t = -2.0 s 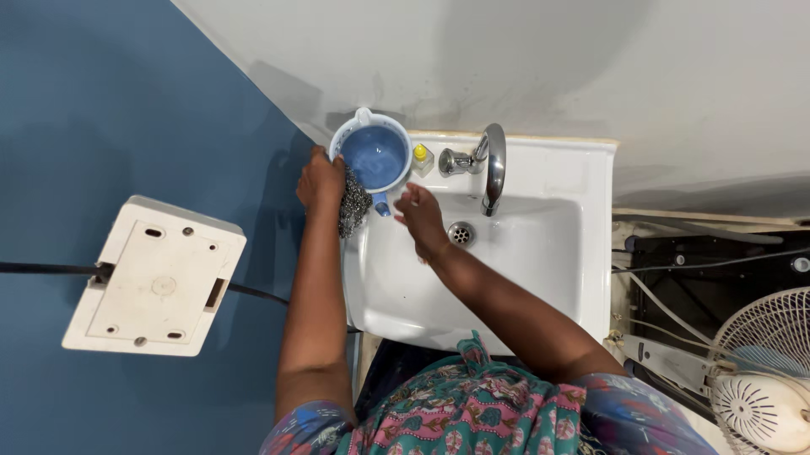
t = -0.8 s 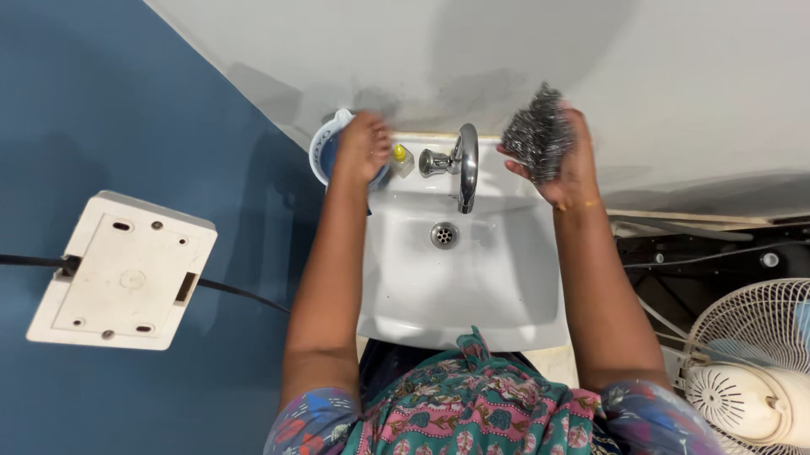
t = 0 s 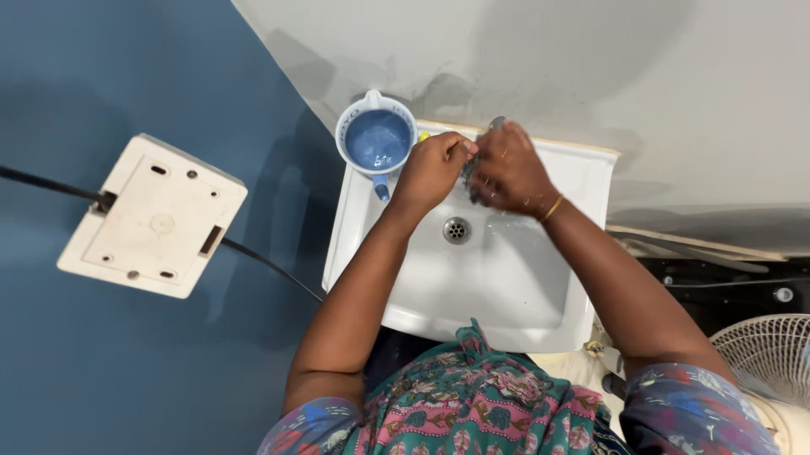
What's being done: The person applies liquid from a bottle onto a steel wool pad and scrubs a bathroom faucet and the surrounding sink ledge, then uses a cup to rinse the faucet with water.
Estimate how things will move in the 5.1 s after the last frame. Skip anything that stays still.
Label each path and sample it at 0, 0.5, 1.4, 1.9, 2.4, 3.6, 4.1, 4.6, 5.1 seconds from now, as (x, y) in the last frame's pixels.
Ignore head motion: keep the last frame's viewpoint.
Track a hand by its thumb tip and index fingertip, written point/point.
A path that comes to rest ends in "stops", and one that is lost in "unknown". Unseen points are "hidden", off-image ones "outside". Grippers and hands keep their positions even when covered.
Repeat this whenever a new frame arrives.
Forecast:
steel wool pad: (478, 181) (478, 139) (482, 153) (502, 125) (486, 132) (454, 150) (485, 174) (499, 173) (501, 165)
left hand: (467, 143)/(472, 148) (454, 146)/(463, 147) (448, 155)/(458, 150) (445, 164)/(450, 154) (426, 170)/(430, 165) (439, 177)/(442, 170) (475, 167)/(476, 151) (487, 167)/(485, 145) (481, 164)/(478, 146)
right hand: (477, 180)/(476, 169) (479, 143)/(481, 137) (486, 163)/(487, 148) (519, 136)/(511, 124) (479, 146)/(486, 139) (463, 170)/(454, 146) (472, 186)/(474, 164) (480, 194)/(481, 172) (458, 177)/(455, 172)

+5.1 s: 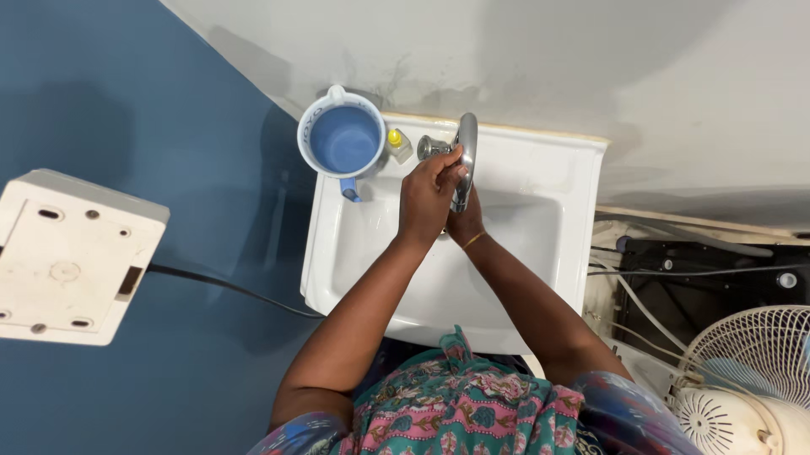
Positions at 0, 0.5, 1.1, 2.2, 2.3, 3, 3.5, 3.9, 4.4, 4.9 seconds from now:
steel wool pad: (495, 159) (496, 150) (526, 147) (507, 160) (541, 165) (517, 144) (519, 146) (547, 152) (594, 156) (508, 152)
left hand: (464, 169)/(459, 148) (469, 167)/(464, 142) (473, 167)/(470, 147) (481, 162)/(472, 139) stops
right hand: (445, 178)/(442, 171) (477, 167)/(475, 151) (508, 167)/(509, 147) (495, 181)/(492, 171) (527, 181)/(524, 168) (503, 162)/(496, 150) (505, 163)/(502, 153) (534, 155)/(537, 152) (581, 170)/(578, 153) (486, 171)/(486, 164)

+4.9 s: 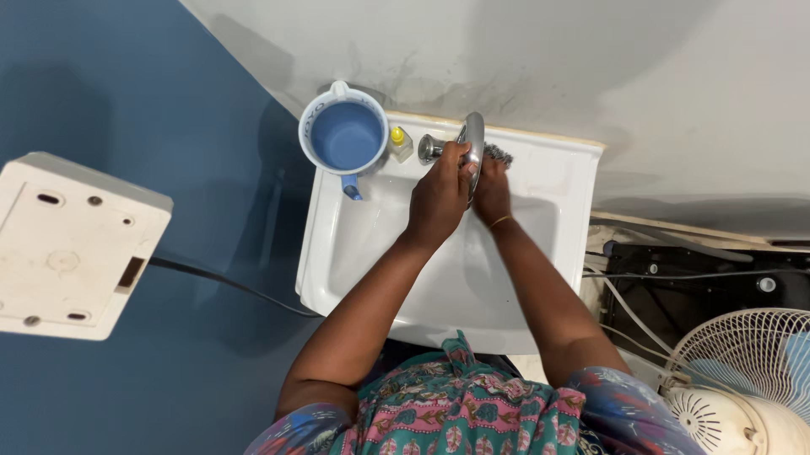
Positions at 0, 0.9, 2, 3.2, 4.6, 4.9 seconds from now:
steel wool pad: (497, 157) (553, 168) (532, 165) (500, 151) (526, 153) (517, 165)
left hand: (471, 163)/(464, 147) (434, 174)/(442, 166) (435, 203)/(453, 188) (448, 197)/(461, 183) (451, 206)/(466, 193) (453, 206)/(468, 192)
right hand: (476, 175)/(476, 168) (537, 187)/(548, 159) (515, 178)/(512, 160) (478, 176)/(481, 155) (518, 167)/(515, 144) (500, 181)/(505, 161)

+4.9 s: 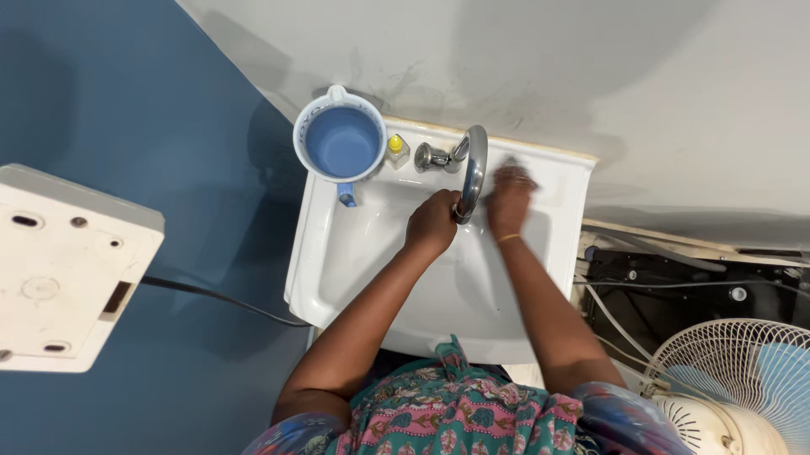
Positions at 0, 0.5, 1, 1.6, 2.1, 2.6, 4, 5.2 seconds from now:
steel wool pad: (511, 173) (547, 173) (548, 173) (531, 165) (506, 163) (524, 173) (488, 133) (469, 170)
left hand: (448, 214)/(464, 200) (447, 214)/(463, 204) (451, 217)/(460, 212) (453, 214)/(468, 203) (421, 182)/(430, 172) (368, 105)/(372, 116) (455, 135)/(457, 138) (430, 146)/(435, 146)
right hand: (494, 188)/(499, 169) (533, 197)/(541, 168) (531, 193)/(538, 165) (523, 185)/(519, 161) (499, 182)/(494, 169) (537, 172)/(531, 146) (462, 148)/(469, 129) (471, 161)/(480, 146)

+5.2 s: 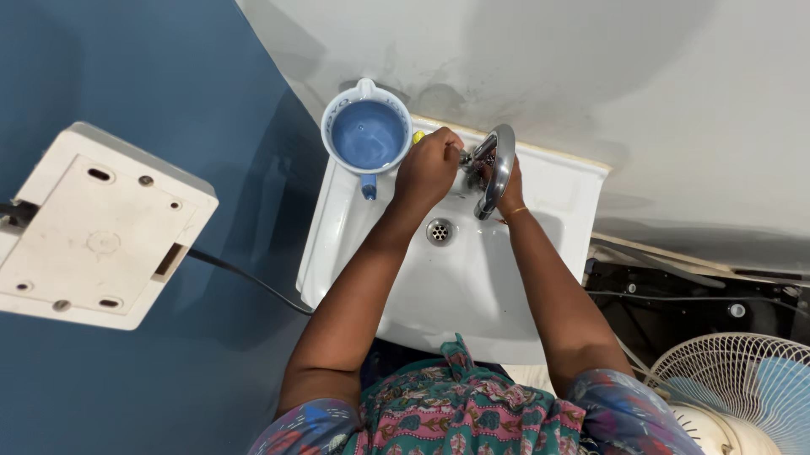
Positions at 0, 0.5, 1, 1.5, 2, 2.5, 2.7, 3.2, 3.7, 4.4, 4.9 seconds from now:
steel wool pad: (480, 172) (491, 160) (509, 141) (503, 145) (497, 149) (493, 159) (485, 123) (482, 123) (471, 148) (498, 132) (473, 147)
left hand: (452, 144)/(455, 145) (401, 114)/(404, 116) (508, 111)/(506, 117) (493, 132)/(488, 138) (493, 132)/(488, 140) (486, 134)/(479, 142) (484, 140)/(478, 147) (478, 137)/(475, 143) (454, 132)/(457, 132) (468, 106)/(471, 118) (454, 123)/(458, 128)
right hand: (483, 163)/(492, 149) (493, 172)/(495, 152) (492, 159)/(492, 130) (484, 200)/(474, 192) (489, 199)/(483, 188) (480, 210)/(476, 203) (482, 164)/(481, 148) (478, 159)/(478, 145) (491, 155)/(486, 155) (489, 116)/(477, 116) (496, 142)/(483, 141)

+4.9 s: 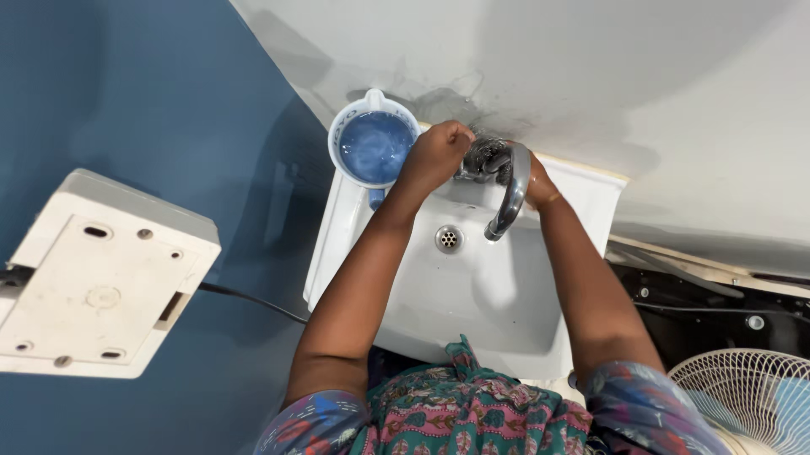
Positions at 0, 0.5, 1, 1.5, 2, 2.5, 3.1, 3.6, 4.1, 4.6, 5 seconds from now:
steel wool pad: (485, 157) (498, 193) (497, 193) (497, 194) (491, 188) (485, 184) (488, 178) (531, 174) (559, 173) (476, 206) (481, 211)
left hand: (466, 137)/(470, 141) (451, 145)/(456, 146) (448, 150)/(454, 153) (452, 157)/(459, 160) (480, 199)/(482, 199) (483, 220)/(478, 218) (480, 214)/(478, 215) (471, 208)/(473, 208) (368, 112)/(372, 113) (528, 138)/(528, 145) (502, 139)/(504, 141)
right hand: (508, 152)/(495, 150) (498, 208)/(499, 184) (509, 206)/(512, 185) (504, 204)/(512, 181) (496, 212)/(504, 177) (502, 197)/(512, 168) (490, 192)/(511, 161) (519, 187)/(538, 167) (567, 177)/(563, 156) (495, 211)/(482, 196) (500, 213)/(499, 208)

